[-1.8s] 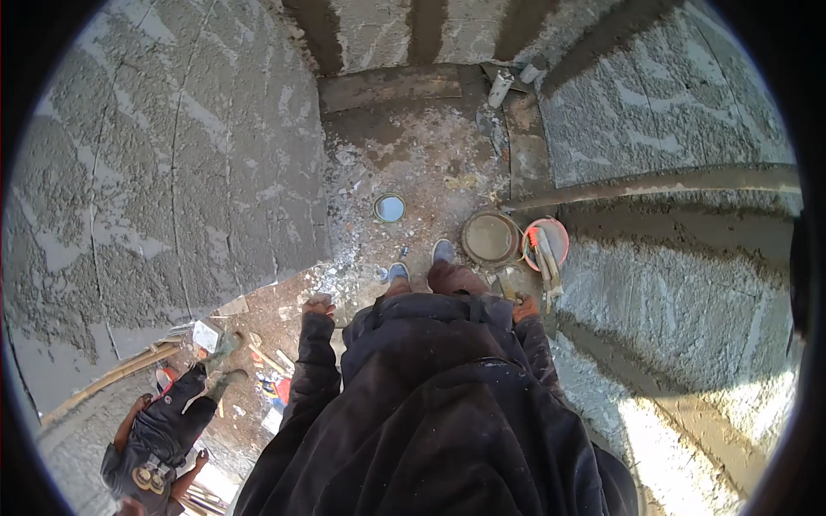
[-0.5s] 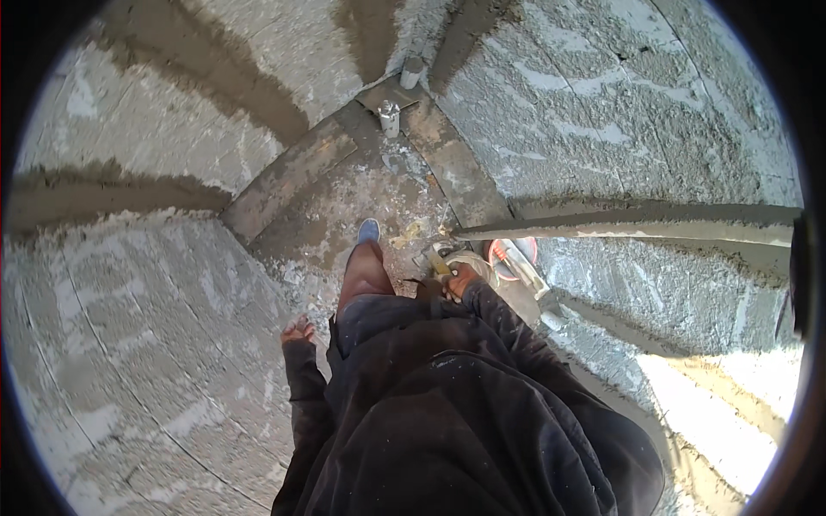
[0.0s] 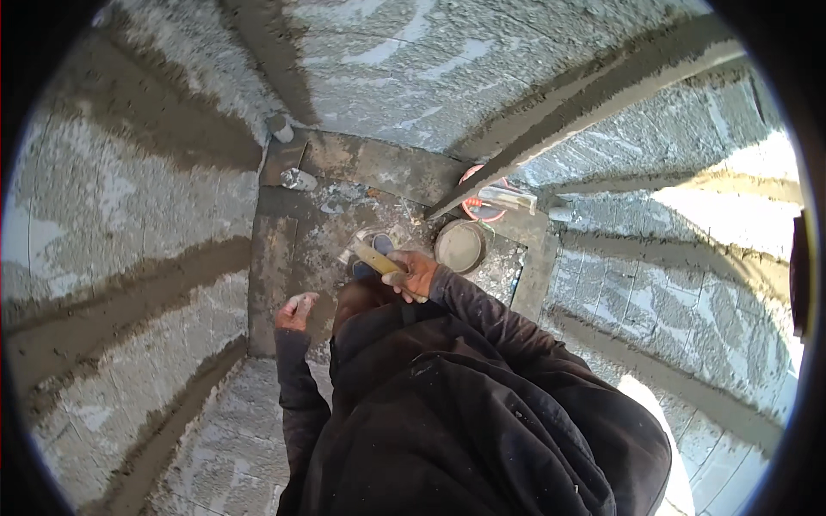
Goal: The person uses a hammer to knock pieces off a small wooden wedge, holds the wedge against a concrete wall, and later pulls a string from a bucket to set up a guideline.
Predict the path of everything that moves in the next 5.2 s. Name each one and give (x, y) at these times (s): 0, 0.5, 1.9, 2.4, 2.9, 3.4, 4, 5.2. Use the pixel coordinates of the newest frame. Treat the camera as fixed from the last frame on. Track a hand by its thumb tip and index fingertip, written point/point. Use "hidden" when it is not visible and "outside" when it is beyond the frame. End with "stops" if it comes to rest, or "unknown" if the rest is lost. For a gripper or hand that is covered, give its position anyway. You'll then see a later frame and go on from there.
wooden-handled claw hammer: (377, 259) (423, 281) (456, 272) (453, 269) (460, 265) (465, 259) stops
white spool of string: hidden hidden hidden hidden (480, 191) (480, 191) (477, 194) (505, 207)
cement-covered plastering float: (507, 199) (507, 199) (507, 199) (501, 184) (489, 168) stops
left hand: (302, 299)/(305, 296) (267, 264)/(269, 265) (470, 272)/(464, 284) (465, 270)/(459, 277) (474, 266)/(468, 271) (478, 262)/(474, 269) (478, 256)/(474, 263) (477, 255)/(473, 264)
right hand: (380, 278)/(378, 268) (413, 295)/(416, 285) (516, 235)/(519, 242) (510, 190)/(514, 188) (490, 205)/(490, 200) (479, 198)/(479, 196) (479, 202)/(478, 201) (512, 206)/(505, 209)

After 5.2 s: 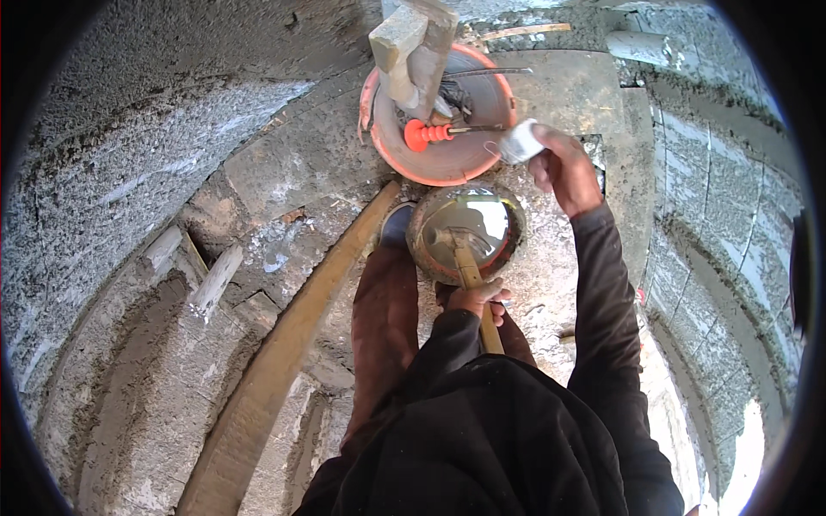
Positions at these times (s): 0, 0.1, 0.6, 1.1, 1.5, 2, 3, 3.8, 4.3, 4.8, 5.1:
wooden-handled claw hammer: (472, 284) (469, 284) (441, 356) (471, 490) (558, 498) (633, 510) (611, 497) (578, 514) (581, 503) (560, 492) (525, 487)
white spool of string: (520, 142) (553, 168) (624, 379) outside outside (556, 511) outside outside outside outside outside
left hand: (500, 279)/(501, 288) (496, 278)/(498, 285) (471, 359)/(481, 342) (515, 493)/(517, 479) (587, 487)/(591, 474) (623, 511)/(627, 506) (593, 511)/(590, 493) outside/(549, 514) outside/(557, 503) (545, 503)/(538, 487) (505, 492)/(502, 480)
right hand: (538, 133)/(524, 140) (588, 155)/(559, 159) (663, 381)/(612, 327) outside outside outside/(557, 504) outside outside outside outside outside

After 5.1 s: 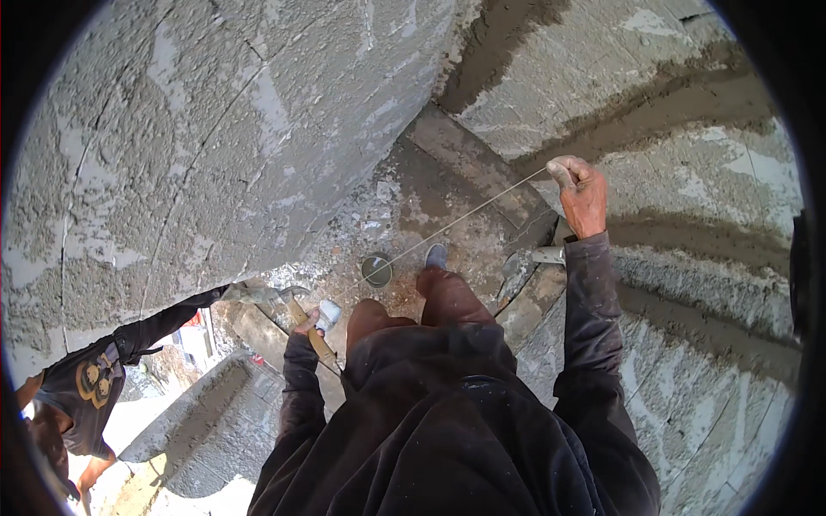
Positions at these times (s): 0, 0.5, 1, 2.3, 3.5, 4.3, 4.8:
wooden-handled claw hammer: (307, 326) (313, 307) (359, 304) (482, 177) (474, 192) stops
white spool of string: (327, 315) (324, 264) hidden hidden hidden hidden hidden
left hand: (316, 309)/(323, 306) (318, 278)/(318, 280) (373, 279)/(375, 278) (411, 118)/(415, 126) (430, 123)/(428, 123) (481, 162)/(488, 157) (482, 158)/(481, 158)
right hand: (554, 167)/(556, 165) (463, 132)/(463, 131) (412, 195)/(411, 194) (485, 177)/(486, 177) (487, 141)/(483, 142) (488, 171)/(489, 169) (491, 193)/(492, 191)

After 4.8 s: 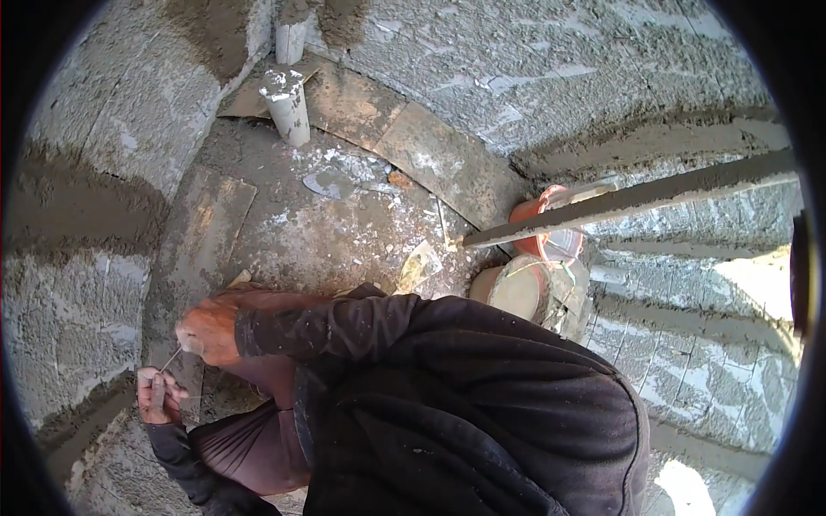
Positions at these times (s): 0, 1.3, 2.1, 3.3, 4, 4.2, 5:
orange plastic bucket: (547, 227) (525, 214) (490, 180) (269, 224) stops
cement-covered plastering float: (578, 197) (578, 197) (524, 153) (275, 175) (270, 169) (255, 163) (199, 219)
left hand: (155, 377)/(157, 375) (139, 410)/(142, 413) (135, 401)/(137, 402) (139, 421)/(140, 417) stops
right hand: (200, 344)/(195, 341) (512, 197)/(520, 200) (468, 190)/(471, 186) (269, 282)/(265, 271) (281, 201)/(288, 174) (279, 215)/(283, 195) (293, 196)/(298, 197)

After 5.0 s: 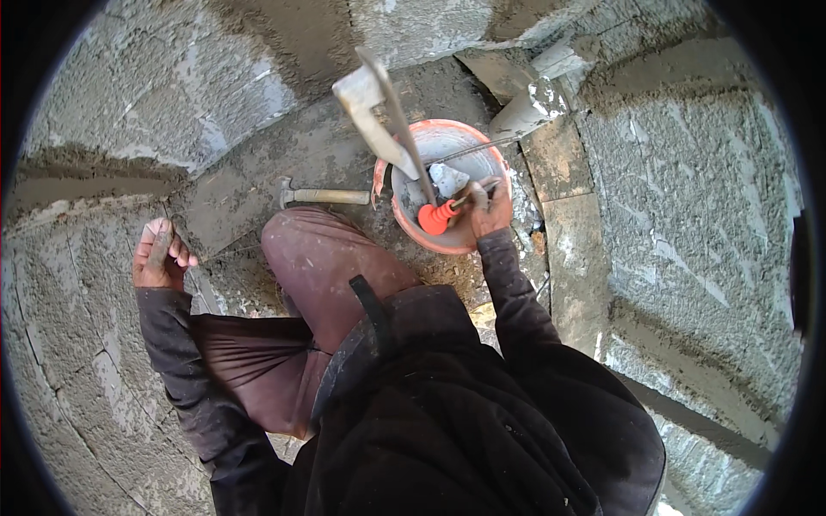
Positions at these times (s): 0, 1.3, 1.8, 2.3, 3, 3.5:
cement-covered plastering float: (385, 119) (416, 101) stops
chisel with orange grip: (447, 212) (456, 304) stops
small nail: hidden hidden hidden hidden (228, 186) (196, 187)
left hand: (162, 226)/(168, 221) (170, 226)/(175, 221) (165, 227)/(173, 222) (203, 210)/(209, 208) (206, 199)/(212, 189) (198, 195)/(199, 186)
right hand: (477, 183)/(479, 188) (432, 209)/(432, 209) (429, 214)/(440, 211) (421, 192)/(418, 193) (237, 168)/(230, 155) (215, 181)/(212, 179)

